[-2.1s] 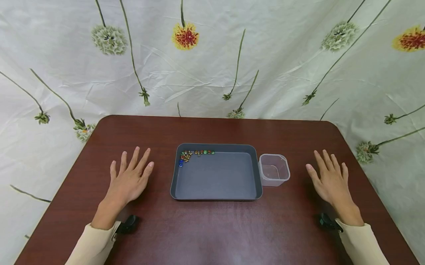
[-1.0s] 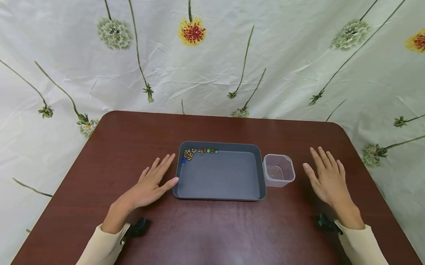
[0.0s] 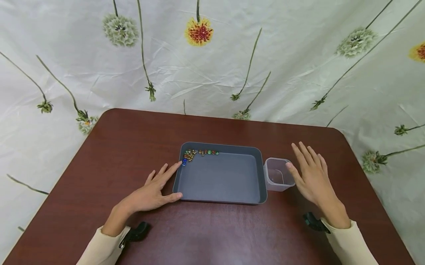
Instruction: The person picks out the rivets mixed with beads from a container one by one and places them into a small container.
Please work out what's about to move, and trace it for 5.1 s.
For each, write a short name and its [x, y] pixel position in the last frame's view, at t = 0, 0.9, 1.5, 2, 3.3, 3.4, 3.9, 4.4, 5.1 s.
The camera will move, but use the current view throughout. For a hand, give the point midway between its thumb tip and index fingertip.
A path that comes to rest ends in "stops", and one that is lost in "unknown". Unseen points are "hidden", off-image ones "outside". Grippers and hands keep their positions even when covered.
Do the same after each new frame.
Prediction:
right hand: [281, 153] [260, 153] [245, 149] [238, 151] [211, 150] [208, 150] [197, 151] [193, 155] [193, 156]

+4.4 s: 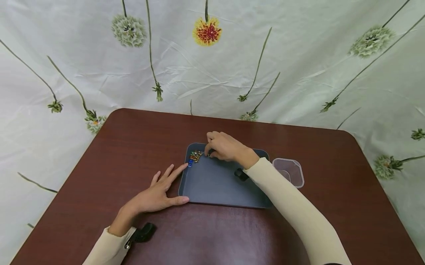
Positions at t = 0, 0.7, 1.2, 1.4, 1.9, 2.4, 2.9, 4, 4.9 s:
small brass rivet: hidden hidden hidden [208, 156] [207, 156] [209, 154] [214, 152] [240, 151] [266, 156]
right hand: [199, 156] [199, 157] [199, 157] [199, 157] [198, 156] [201, 154] [204, 151] [230, 151] [256, 155]

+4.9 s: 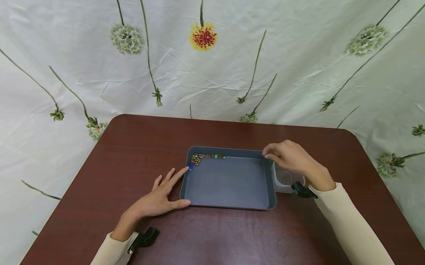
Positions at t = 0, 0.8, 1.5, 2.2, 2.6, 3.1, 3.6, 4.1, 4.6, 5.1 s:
small brass rivet: [265, 157] [280, 163] [282, 164] [277, 172] stops
right hand: [256, 157] [271, 163] [273, 164] [272, 163] [270, 162] [263, 158] [250, 155] [236, 154] [223, 155] [210, 159]

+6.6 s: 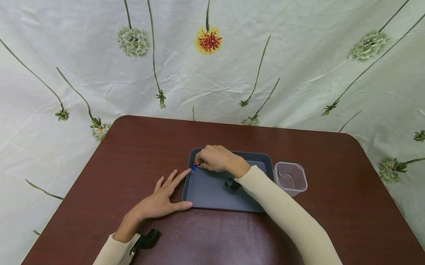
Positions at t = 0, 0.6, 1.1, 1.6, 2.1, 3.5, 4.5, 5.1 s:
small brass rivet: hidden hidden [198, 168] [199, 167] [205, 162] [242, 155] [268, 159] [277, 162]
right hand: [190, 166] [190, 170] [190, 170] [192, 168] [198, 162] [233, 156] [259, 160] [268, 163]

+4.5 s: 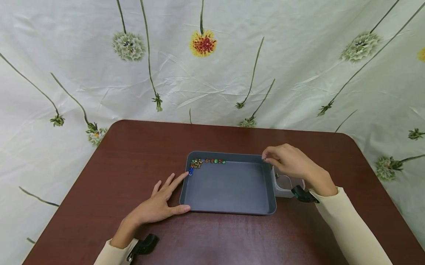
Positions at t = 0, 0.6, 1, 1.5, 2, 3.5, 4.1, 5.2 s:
small brass rivet: [264, 160] [274, 163] [279, 165] [281, 168] [282, 168] [280, 176] stops
right hand: [256, 161] [265, 164] [270, 166] [272, 169] [273, 169] [255, 163] [244, 160] [221, 163]

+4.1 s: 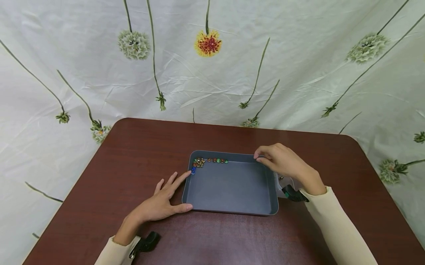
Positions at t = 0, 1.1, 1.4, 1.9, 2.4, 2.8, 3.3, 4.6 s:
right hand: [247, 160] [224, 163] [218, 163] [207, 164] [202, 163] [196, 164] stops

